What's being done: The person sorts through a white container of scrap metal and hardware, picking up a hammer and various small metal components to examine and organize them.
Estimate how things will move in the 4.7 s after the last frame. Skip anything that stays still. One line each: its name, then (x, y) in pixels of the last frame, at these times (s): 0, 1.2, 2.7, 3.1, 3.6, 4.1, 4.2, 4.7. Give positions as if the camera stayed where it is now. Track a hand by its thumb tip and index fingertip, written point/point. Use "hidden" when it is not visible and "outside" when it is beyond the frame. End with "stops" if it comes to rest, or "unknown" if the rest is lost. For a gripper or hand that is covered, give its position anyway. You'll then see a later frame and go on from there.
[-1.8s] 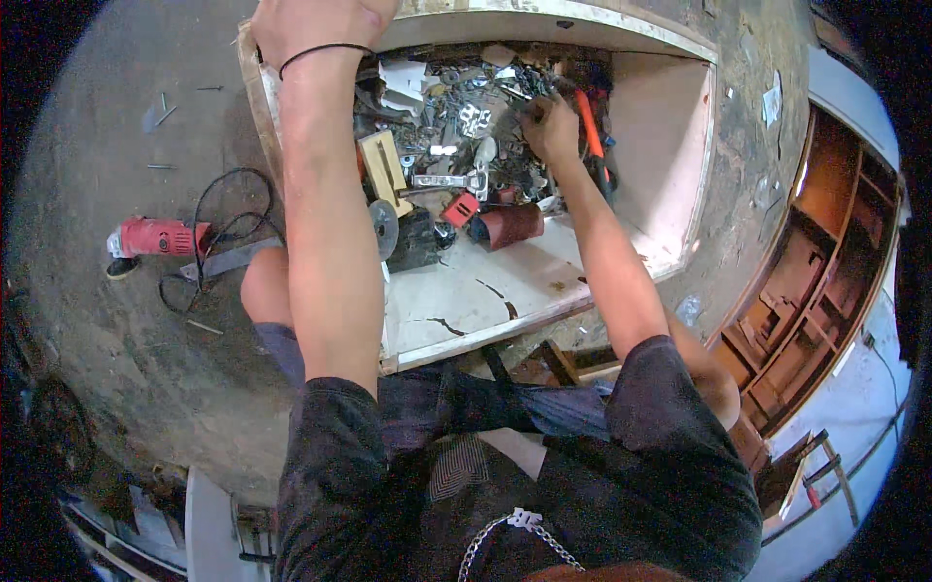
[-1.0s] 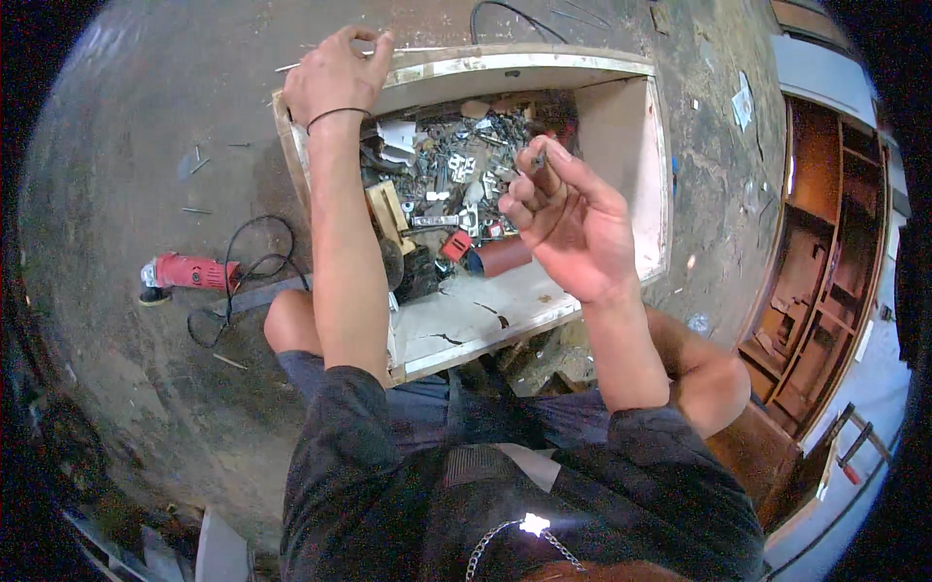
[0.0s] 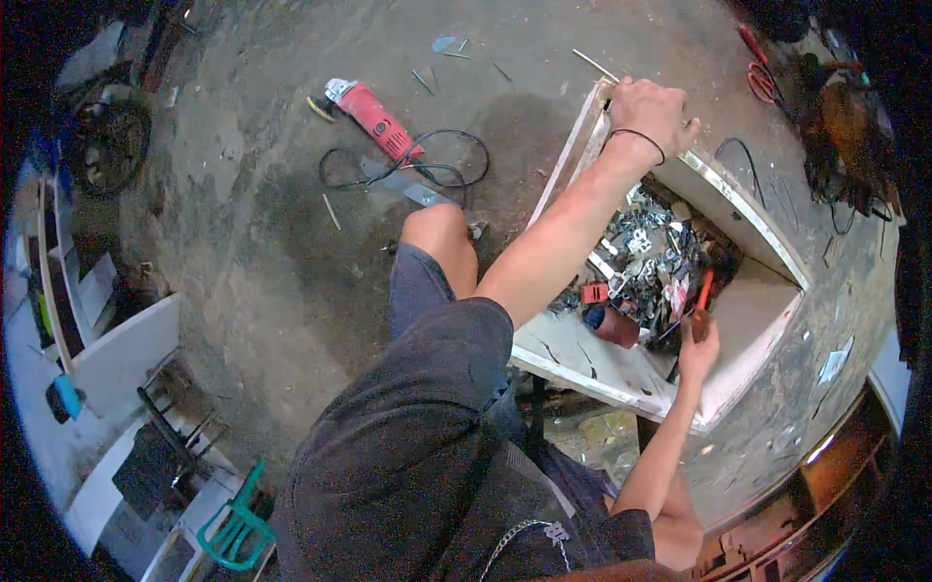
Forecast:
orange-handled hammer: (705, 295) (649, 266) (670, 278) (667, 277) (681, 276) (691, 286) (705, 294) (670, 285)
white paper scrap: (637, 185) (637, 185) (689, 215) (698, 225) (710, 240) (710, 240) (725, 252) (715, 250)
right hand: (686, 318)/(700, 308) (654, 306)/(664, 296) (673, 317)/(682, 303) (673, 315)/(682, 300) (682, 311)/(692, 298) (692, 321)/(701, 315) (700, 329)/(710, 326) (674, 321)/(683, 317)

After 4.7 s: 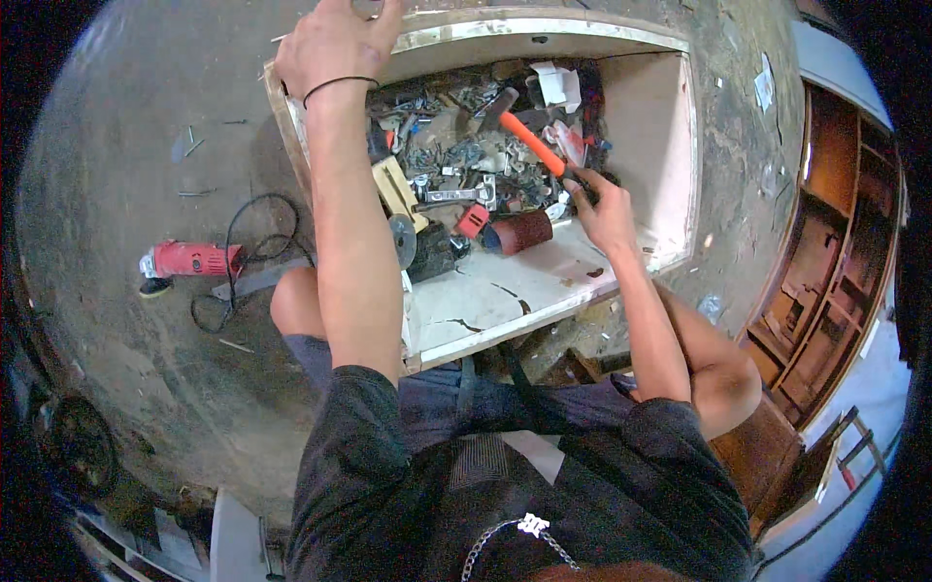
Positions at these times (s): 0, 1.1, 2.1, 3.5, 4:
orange-handled hammer: (542, 150) (542, 172) (531, 177) (531, 177) (526, 190)
right hand: (571, 184)/(579, 170) (596, 196)/(582, 174) (490, 114)/(486, 95) (538, 189)/(538, 168) (524, 203)/(527, 180)

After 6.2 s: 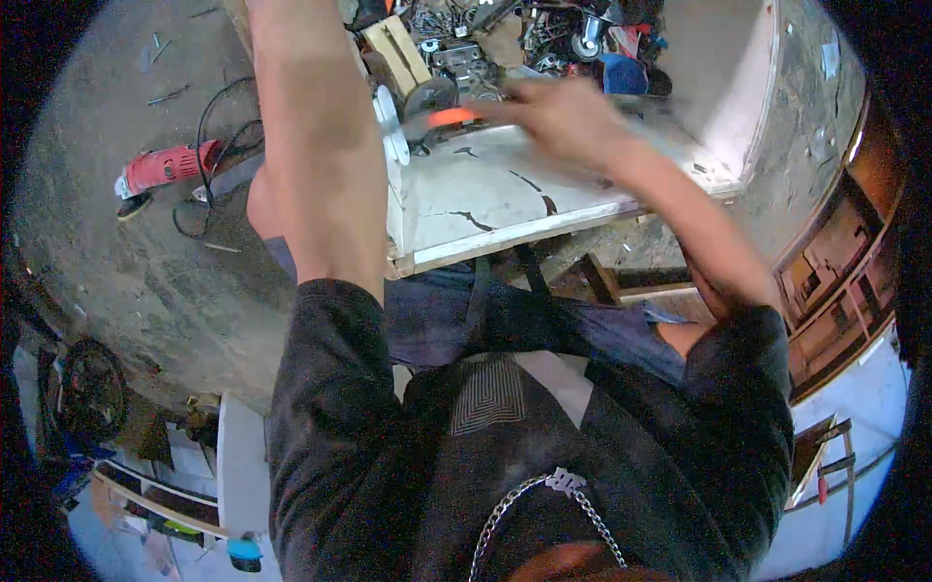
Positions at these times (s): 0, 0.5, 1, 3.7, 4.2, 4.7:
orange-handled hammer: (473, 112) (567, 41) (476, 91) (437, 113) (428, 62) (472, 8)
pale wooden block: (396, 54) (491, 25) outside stops
right hand: (538, 117)/(479, 97) (600, 57)/(571, 34) (508, 89)/(457, 86) (467, 110)/(429, 102) (450, 71)/(436, 51) (497, 39)/(482, 1)

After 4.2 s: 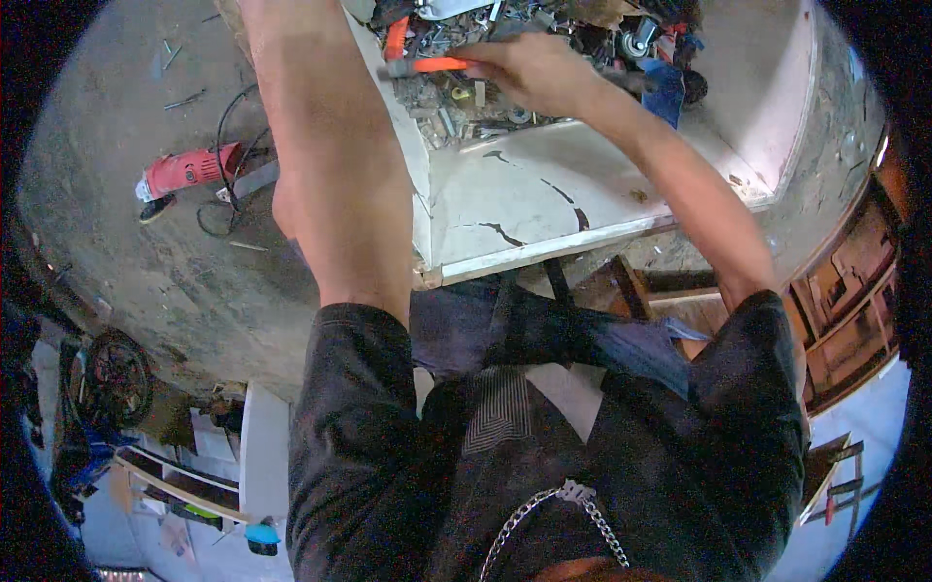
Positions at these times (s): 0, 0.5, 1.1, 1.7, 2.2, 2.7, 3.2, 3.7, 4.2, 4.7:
orange-handled hammer: (449, 64) (491, 6) (536, 35) (533, 89) (443, 53) outside outside (504, 67) (456, 16) (563, 35)
white oblong plastic piece: (454, 6) (454, 6) (524, 42) outside stops
orange-handled scraper: (396, 38) (396, 38) (396, 38) (396, 38) (396, 38) (396, 38) (396, 38) (426, 41) (451, 56) (451, 56)
right hand: (473, 74)/(457, 53) (520, 39)/outside (572, 74)/(544, 32) (572, 110)/(531, 81) (477, 75)/(451, 50) (501, 15)/outside (508, 9)/outside (529, 79)/(499, 56) (491, 38)/(464, 13) (474, 33)/(451, 13)

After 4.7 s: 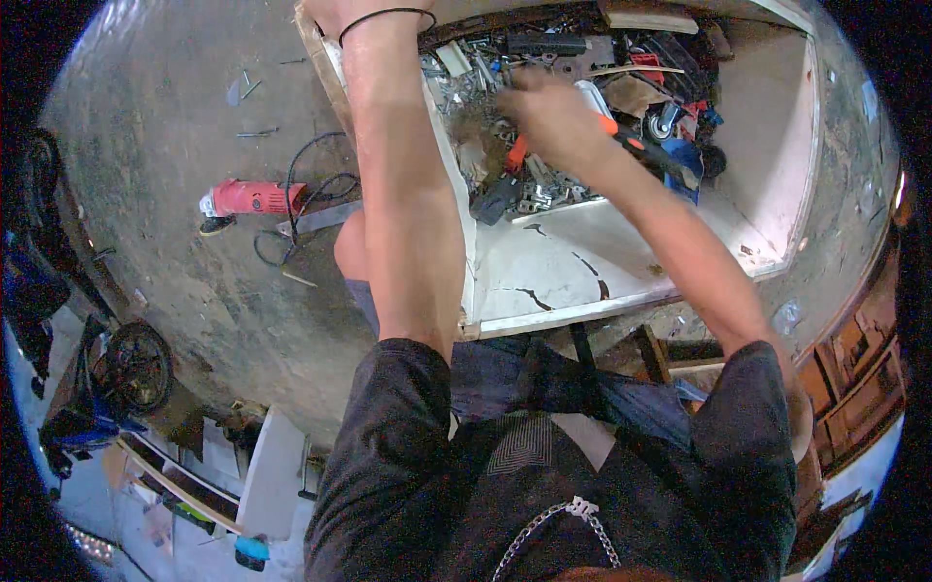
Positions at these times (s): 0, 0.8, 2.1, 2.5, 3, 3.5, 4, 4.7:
orange-handled hammer: (604, 125) (604, 125) (573, 110) (507, 79) (512, 91) (496, 103) (502, 99) (511, 127)
right hand: (526, 115)/(508, 94) (481, 122)/(462, 101) (599, 131)/(597, 103) (544, 114)/(526, 78) (541, 121)/(521, 89) (532, 129)/(509, 103) (525, 119)/(509, 93) (546, 152)/(525, 119)

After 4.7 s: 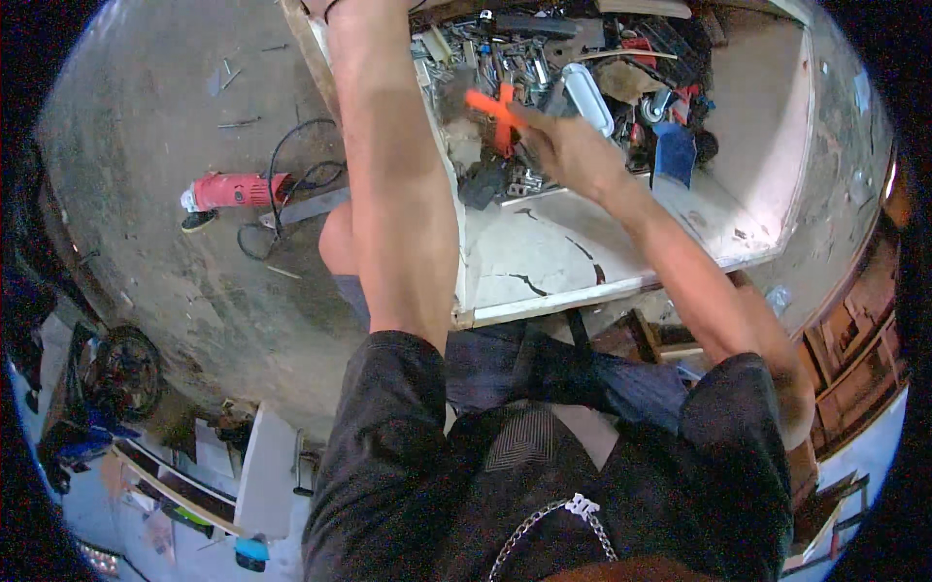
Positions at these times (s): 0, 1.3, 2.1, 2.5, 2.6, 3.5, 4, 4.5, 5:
orange-handled hammer: (499, 111) (524, 86) (524, 86) (524, 86) (524, 86) (524, 86) (524, 86) (524, 86) (509, 64)
small metal fastener: hidden hidden (513, 80) (568, 43) (570, 39) (557, 36) (549, 16) outside hidden
right hand: (535, 136)/(514, 103) (476, 136)/(467, 120) (515, 97)/(507, 75) (574, 52)/(569, 34) (582, 47)/(576, 28) (577, 57)/(565, 34) (581, 25)/(578, 16) outside (518, 87)/(525, 70)

